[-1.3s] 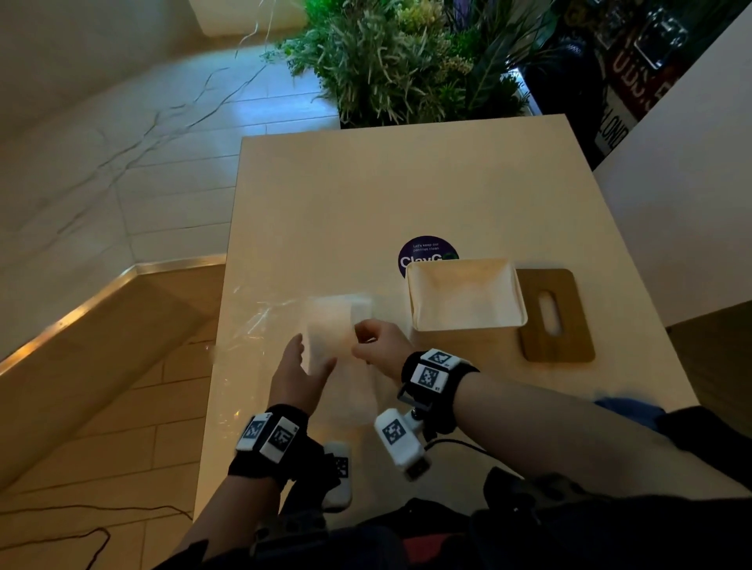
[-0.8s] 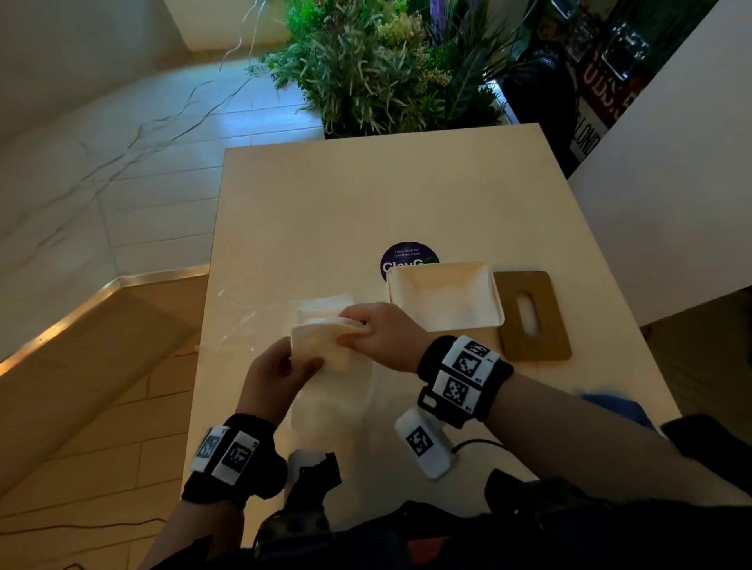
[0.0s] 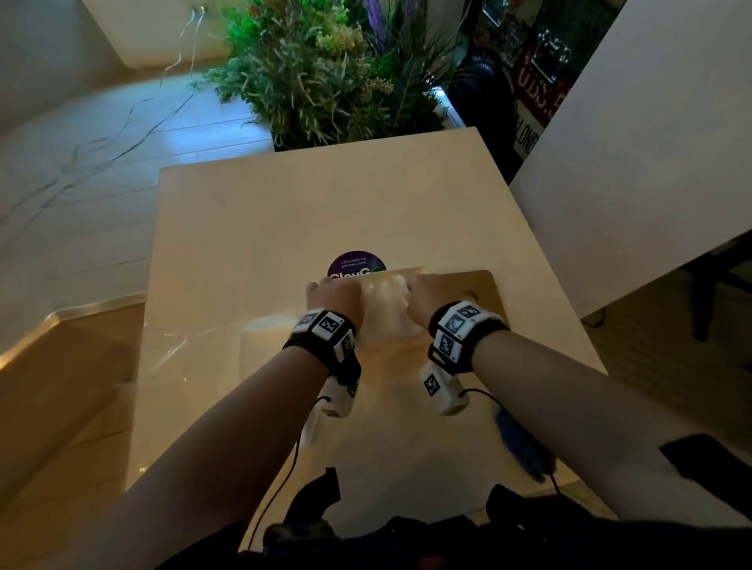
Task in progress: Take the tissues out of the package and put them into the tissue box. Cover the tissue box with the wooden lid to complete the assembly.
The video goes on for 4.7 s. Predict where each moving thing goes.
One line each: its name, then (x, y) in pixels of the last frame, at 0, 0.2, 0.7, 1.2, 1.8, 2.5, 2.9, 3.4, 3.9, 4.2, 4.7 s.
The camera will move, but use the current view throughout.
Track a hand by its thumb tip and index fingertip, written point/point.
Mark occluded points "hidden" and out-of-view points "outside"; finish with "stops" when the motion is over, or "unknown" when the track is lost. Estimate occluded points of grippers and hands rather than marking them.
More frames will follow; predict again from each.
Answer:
slotted wooden lid: (475, 299) (475, 299) (475, 299) (475, 299) (475, 299) (475, 299) (475, 299) (475, 299) (472, 312) (476, 305) (393, 303)
left hand: (354, 301)/(357, 306) (366, 301)/(353, 287) (392, 328)/(399, 305) (393, 324)/(416, 314) (385, 331)/(401, 316) (383, 336)/(392, 310) (367, 333)/(376, 322) (385, 317)/(386, 290) (375, 305)/(376, 302) (377, 305)/(377, 303) (338, 304)/(342, 293)
right hand: (412, 294)/(408, 296) (412, 300)/(417, 283) (425, 309)/(418, 305) (422, 296)/(423, 292) (421, 306)/(417, 303) (415, 295)/(409, 273) (423, 280)/(425, 278) (400, 306)/(394, 290) (460, 301)/(468, 288) (448, 324)/(468, 291) (421, 342)/(393, 308)

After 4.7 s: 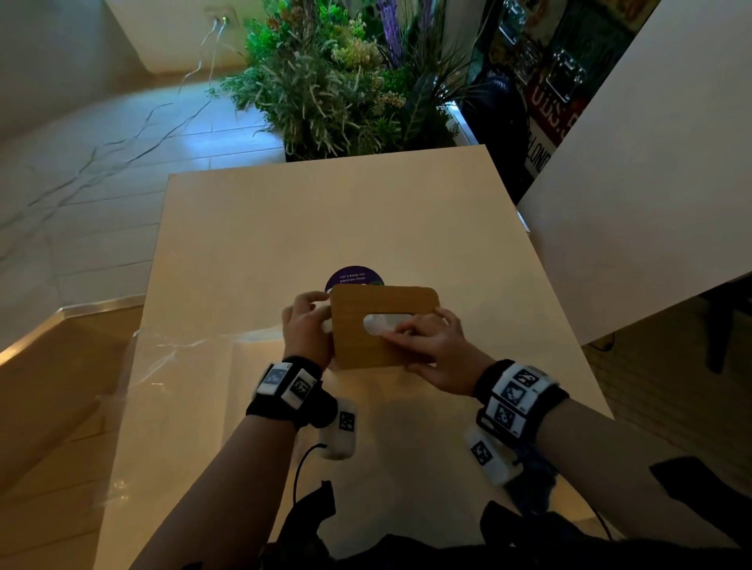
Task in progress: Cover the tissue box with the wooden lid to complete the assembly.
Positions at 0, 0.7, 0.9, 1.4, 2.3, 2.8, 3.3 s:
slotted wooden lid: (385, 326) (370, 321) (372, 322) (377, 323) (380, 329) (381, 327) (383, 323)
left hand: (331, 323)/(335, 311) (323, 332)/(317, 318) (325, 332)/(319, 320) (326, 336)/(318, 323) (382, 355)/(352, 296) (381, 355)/(351, 299) (366, 346)/(335, 299)
right hand: (412, 367)/(385, 330) (394, 353)/(368, 325) (398, 319)/(395, 291) (417, 313)/(416, 284) (382, 324)/(382, 324) (380, 308)/(375, 301) (414, 295)/(410, 266)

